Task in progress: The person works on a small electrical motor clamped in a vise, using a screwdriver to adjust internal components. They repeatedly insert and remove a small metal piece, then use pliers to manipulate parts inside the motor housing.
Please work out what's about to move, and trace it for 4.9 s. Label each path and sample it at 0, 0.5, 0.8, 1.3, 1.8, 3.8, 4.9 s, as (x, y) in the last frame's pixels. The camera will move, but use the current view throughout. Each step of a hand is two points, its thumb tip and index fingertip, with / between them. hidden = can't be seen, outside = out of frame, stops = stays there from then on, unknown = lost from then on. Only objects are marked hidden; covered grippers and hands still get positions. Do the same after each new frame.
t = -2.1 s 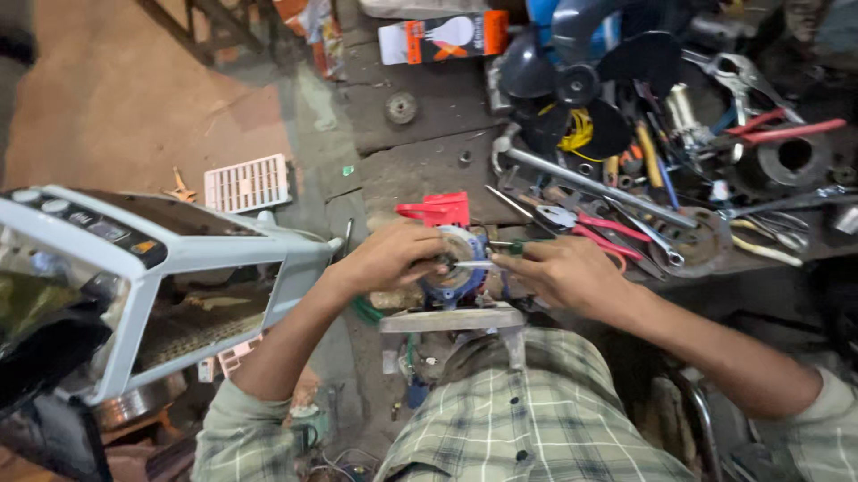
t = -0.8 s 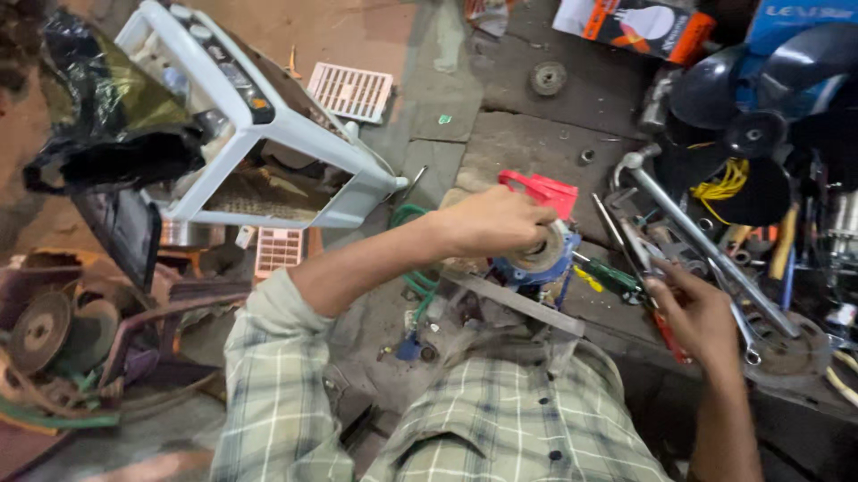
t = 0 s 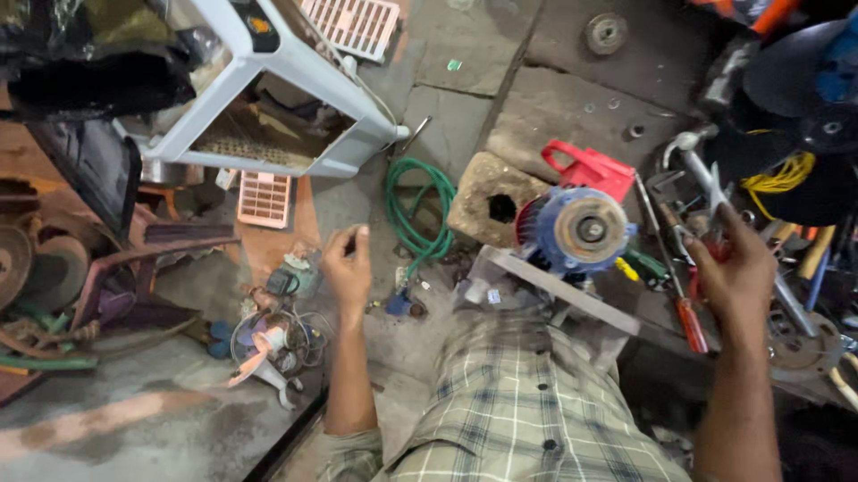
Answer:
blue cardboard box: (821, 60) (821, 60) (821, 60) (821, 60) (821, 60) outside (828, 245)
orange-handled scissors: (717, 214) (693, 247) (683, 254) (670, 265) (631, 214) (634, 232) (634, 232)
left hand: (364, 222)/(362, 220) (429, 272)/(425, 271) (441, 266)/(438, 260) (480, 221)/(485, 211) (529, 249)/(531, 236) (493, 249)/(492, 232) (454, 249)/(454, 233)
right hand: (681, 227)/(720, 188) (698, 232)/(719, 207) (692, 236)/(714, 210) (660, 287)/(682, 254) (625, 224)/(646, 185) (857, 81)/outside (806, 261)/outside

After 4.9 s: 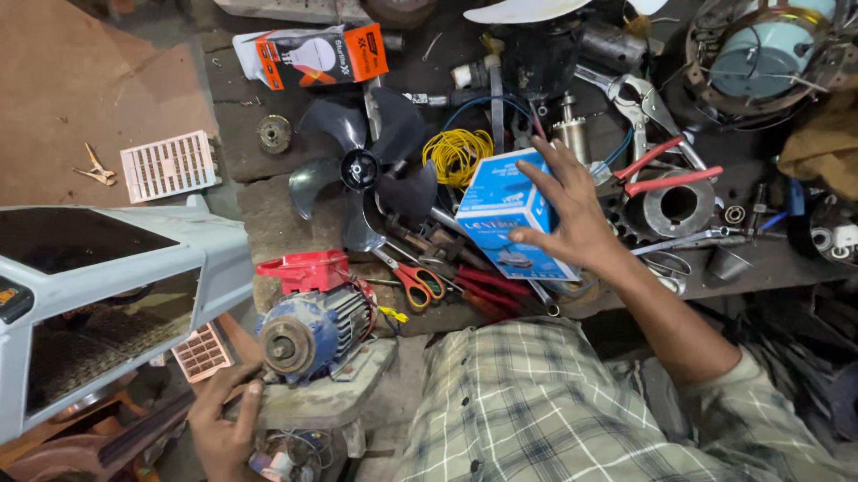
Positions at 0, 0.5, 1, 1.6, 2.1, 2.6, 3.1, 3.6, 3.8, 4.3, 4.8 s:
small yellow-handled screwdriver: hidden hidden hidden (403, 251) (338, 338) (321, 306) (345, 332) (340, 316) (340, 319) (340, 325) (351, 320)
left hand: (256, 384)/(252, 368) (267, 375)/(260, 360) (270, 370)/(264, 356) (289, 339)/(286, 308) (314, 334)/(309, 318) (314, 328)/(322, 307) (321, 321)/(329, 301) (329, 322)/(336, 302) (325, 324)/(332, 306) (321, 327)/(329, 311) (313, 332)/(325, 315)
right hand: (511, 235)/(516, 168) (450, 44)/(452, 31) (426, 48)/(425, 24) (424, 253)/(411, 234) (365, 359)/(336, 333) (353, 340)/(349, 327) (353, 356)/(348, 326) (360, 343)/(347, 322) (346, 331)/(346, 322) (371, 342)/(339, 322) (383, 329)/(350, 319)

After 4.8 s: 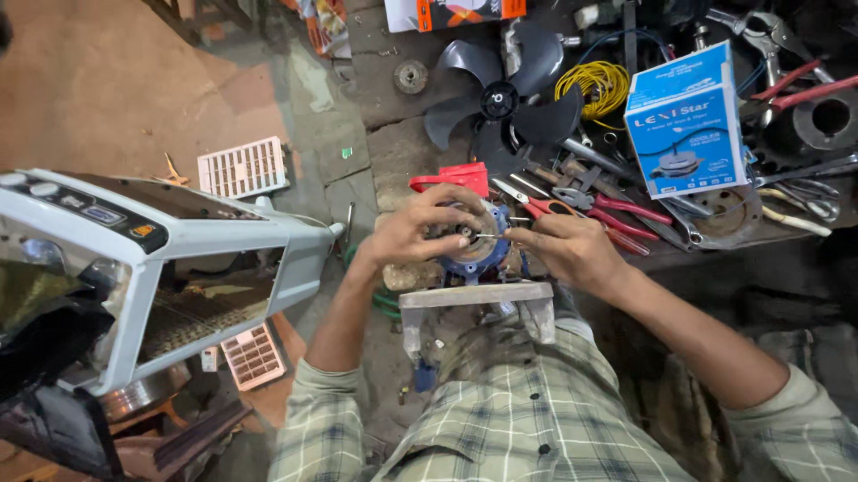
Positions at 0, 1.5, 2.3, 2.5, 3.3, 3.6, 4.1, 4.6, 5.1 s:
left hand: (466, 246)/(480, 226) (450, 237)/(471, 230) (466, 243)/(485, 226) (462, 250)/(480, 237) (459, 243)/(468, 222) (462, 241)/(470, 221) (458, 248)/(482, 232) (467, 245)/(469, 222) (456, 241)/(480, 224)

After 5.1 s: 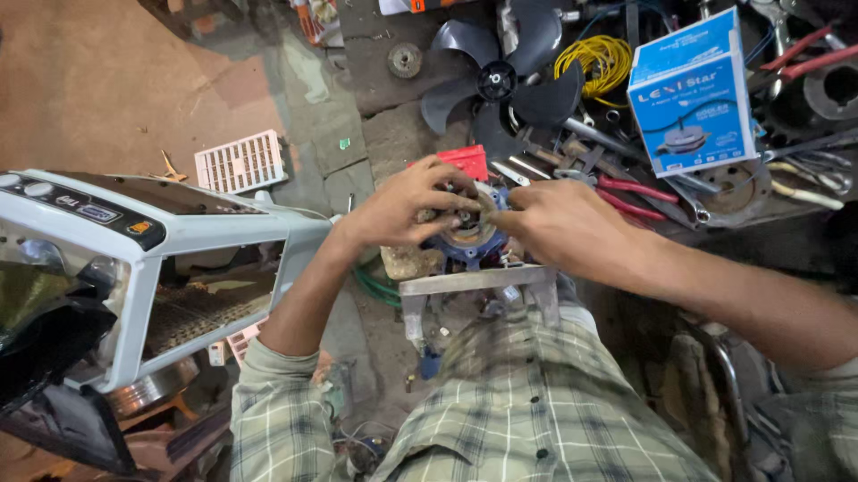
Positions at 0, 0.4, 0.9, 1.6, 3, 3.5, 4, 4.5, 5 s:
left hand: (456, 226)/(480, 209) (455, 229)/(474, 213) (468, 225)/(468, 202) (454, 223)/(474, 211) (468, 230)/(483, 212) (466, 225)/(463, 211) (472, 229)/(486, 210) (468, 229)/(473, 212) (476, 228)/(468, 209)

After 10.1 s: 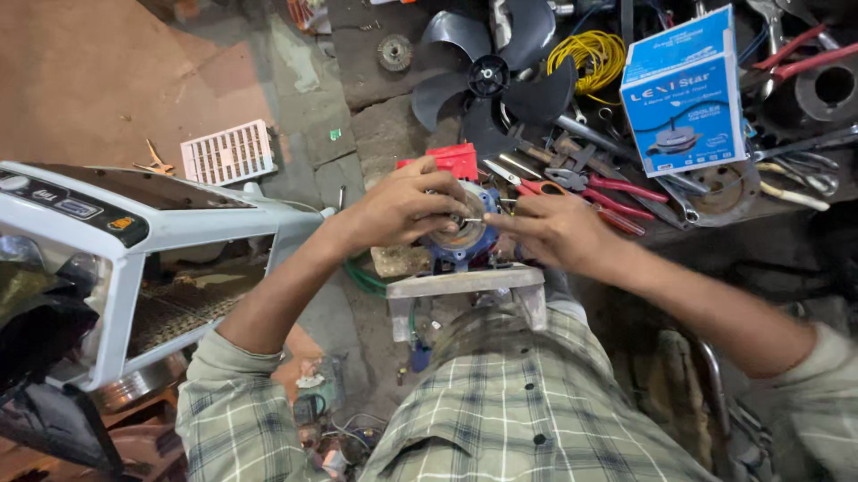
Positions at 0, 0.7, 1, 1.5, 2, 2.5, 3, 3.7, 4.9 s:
left hand: (451, 232)/(466, 215) (460, 227)/(460, 204) (456, 227)/(466, 211) (454, 228)/(463, 208) (450, 224)/(461, 205) (446, 229)/(473, 209) (309, 302)/(276, 293) (219, 395)/(159, 401) (430, 229)/(461, 219)
right hand: (514, 242)/(485, 219) (521, 232)/(492, 212) (508, 234)/(483, 214) (516, 234)/(496, 209) (513, 217)/(510, 213) (510, 237)/(487, 218) (505, 243)/(487, 219) (509, 251)/(493, 218) (515, 234)/(483, 215)

